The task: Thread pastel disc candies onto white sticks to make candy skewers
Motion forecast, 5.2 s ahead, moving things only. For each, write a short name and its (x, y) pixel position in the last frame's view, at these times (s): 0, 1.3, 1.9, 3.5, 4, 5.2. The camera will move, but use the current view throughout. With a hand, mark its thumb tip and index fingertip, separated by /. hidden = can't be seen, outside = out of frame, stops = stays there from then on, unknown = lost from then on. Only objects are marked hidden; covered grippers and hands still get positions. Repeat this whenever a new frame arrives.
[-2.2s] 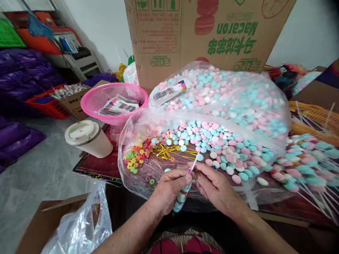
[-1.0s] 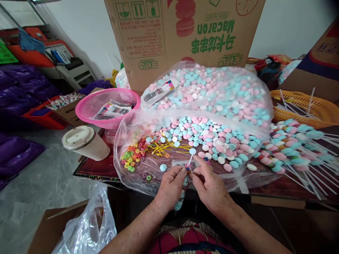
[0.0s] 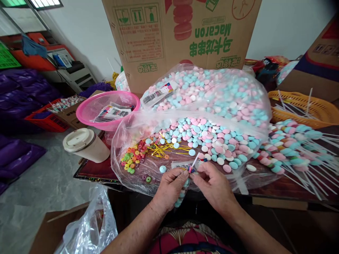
wrapped pastel candy skewer: (183, 192) (215, 173) (195, 199) hidden hidden hidden
clear printed candy wrapper: (182, 166) (182, 166) hidden (200, 163) (200, 163) (216, 173)
left hand: (190, 172)/(190, 180) (172, 153)/(186, 195) (161, 146)/(199, 155) (197, 156)/(197, 160) (198, 164)/(198, 160) (220, 178)/(216, 180)
right hand: (193, 173)/(193, 176) (229, 170)/(228, 181) (204, 179)/(208, 190) unknown

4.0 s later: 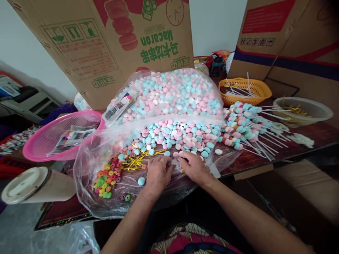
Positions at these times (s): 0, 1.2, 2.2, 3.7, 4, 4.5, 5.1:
pastel candy skewer: hidden hidden hidden (199, 180) (199, 181) (197, 184) (194, 185)
clear printed candy wrapper: (175, 166) (185, 173) (173, 170) (186, 182) (186, 185) (187, 187) (183, 187)
left hand: (172, 168)/(172, 164) (189, 177)/(187, 180) (171, 171)/(176, 170) (202, 201)/(196, 188) (199, 201)/(191, 188) (200, 197)/(194, 184) (194, 204)/(187, 187)
right hand: (179, 160)/(179, 165) (193, 168)/(201, 177) (255, 124)/(249, 129) (224, 172)/(216, 178) (225, 174)/(216, 179) (215, 183)/(209, 186) (215, 182)/(211, 187)

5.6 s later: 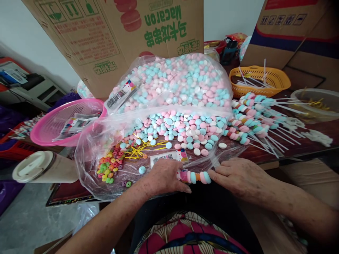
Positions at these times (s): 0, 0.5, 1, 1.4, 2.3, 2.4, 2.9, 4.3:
pastel candy skewer: (195, 177) (194, 171) (191, 170) (183, 176) (186, 171) (185, 172) (186, 172) (189, 175)
clear printed candy wrapper: (183, 176) (189, 173) (188, 171) (179, 177) (185, 171) (184, 172) (185, 172) (189, 175)
left hand: (192, 192)/(181, 174) (203, 183)/(192, 173) (206, 189)/(196, 148) (181, 196)/(184, 181) (193, 181)/(185, 170) (191, 179)/(180, 170) (196, 187)/(178, 174) (202, 191)/(187, 173)
right hand: (220, 175)/(212, 177) (215, 169)/(207, 169) (208, 171)/(207, 174) (218, 163)/(213, 168) (214, 171)/(210, 176) (216, 173)/(215, 180) (219, 171)/(215, 178) (208, 172)/(208, 178)

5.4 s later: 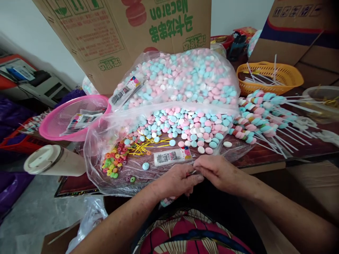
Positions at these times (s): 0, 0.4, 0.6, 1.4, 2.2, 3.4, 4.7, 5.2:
pastel candy skewer: (172, 196) (171, 182) (165, 186) (147, 206) (129, 175) (160, 178) (175, 142) (209, 163)
clear printed candy wrapper: (172, 196) (171, 182) (165, 186) (147, 206) (129, 175) (160, 178) (175, 142) (209, 163)
gold twist tie: hidden hidden hidden hidden (157, 143) (162, 158) hidden hidden
left hand: (201, 176)/(198, 178) (180, 172)/(179, 181) (171, 166)/(174, 176) (164, 182)/(158, 193) (138, 171)/(141, 172) (161, 160)/(163, 165) (178, 159)/(192, 165) (220, 193)/(211, 205)
right hand: (198, 166)/(197, 173) (190, 155)/(181, 149) (181, 153)/(177, 140) (164, 181)/(152, 179) (160, 146)/(162, 152) (168, 161)/(166, 147) (172, 170)/(184, 175) (204, 174)/(202, 165)

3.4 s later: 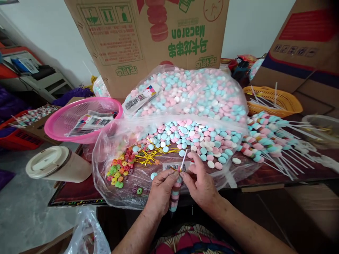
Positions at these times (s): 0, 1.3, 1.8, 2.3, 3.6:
pastel candy skewer: (175, 192) (200, 156) (232, 180) hidden hidden
clear printed candy wrapper: (175, 192) (200, 156) (232, 180) hidden hidden
clear printed candy wrapper: (172, 167) (172, 167) (172, 167) (187, 170) (210, 161)
left hand: (178, 172)/(177, 178) (206, 174)/(214, 181) (245, 214)/(235, 227) (190, 168)/(186, 165) (210, 160)/(207, 165)
right hand: (184, 173)/(181, 158) (200, 186)/(210, 192) (232, 193)/(225, 182) (305, 215)/(301, 211) (214, 160)/(215, 164)

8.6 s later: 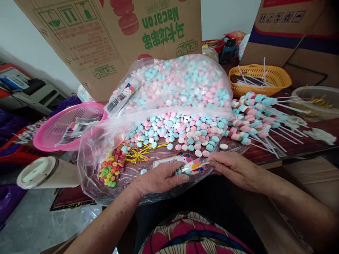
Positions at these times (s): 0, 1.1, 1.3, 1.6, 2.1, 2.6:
pastel candy skewer: (185, 169) (154, 206) (147, 213) (130, 190) (119, 173) (141, 173)
clear printed candy wrapper: (185, 169) (154, 206) (147, 213) (130, 190) (119, 173) (141, 173)
gold twist tie: hidden hidden hidden hidden (159, 149) (145, 152)
right hand: (210, 162)/(216, 174) (171, 172)/(163, 169) (168, 187)/(163, 187) (157, 185)/(163, 198) (162, 145)/(161, 150) (146, 154)/(151, 160)

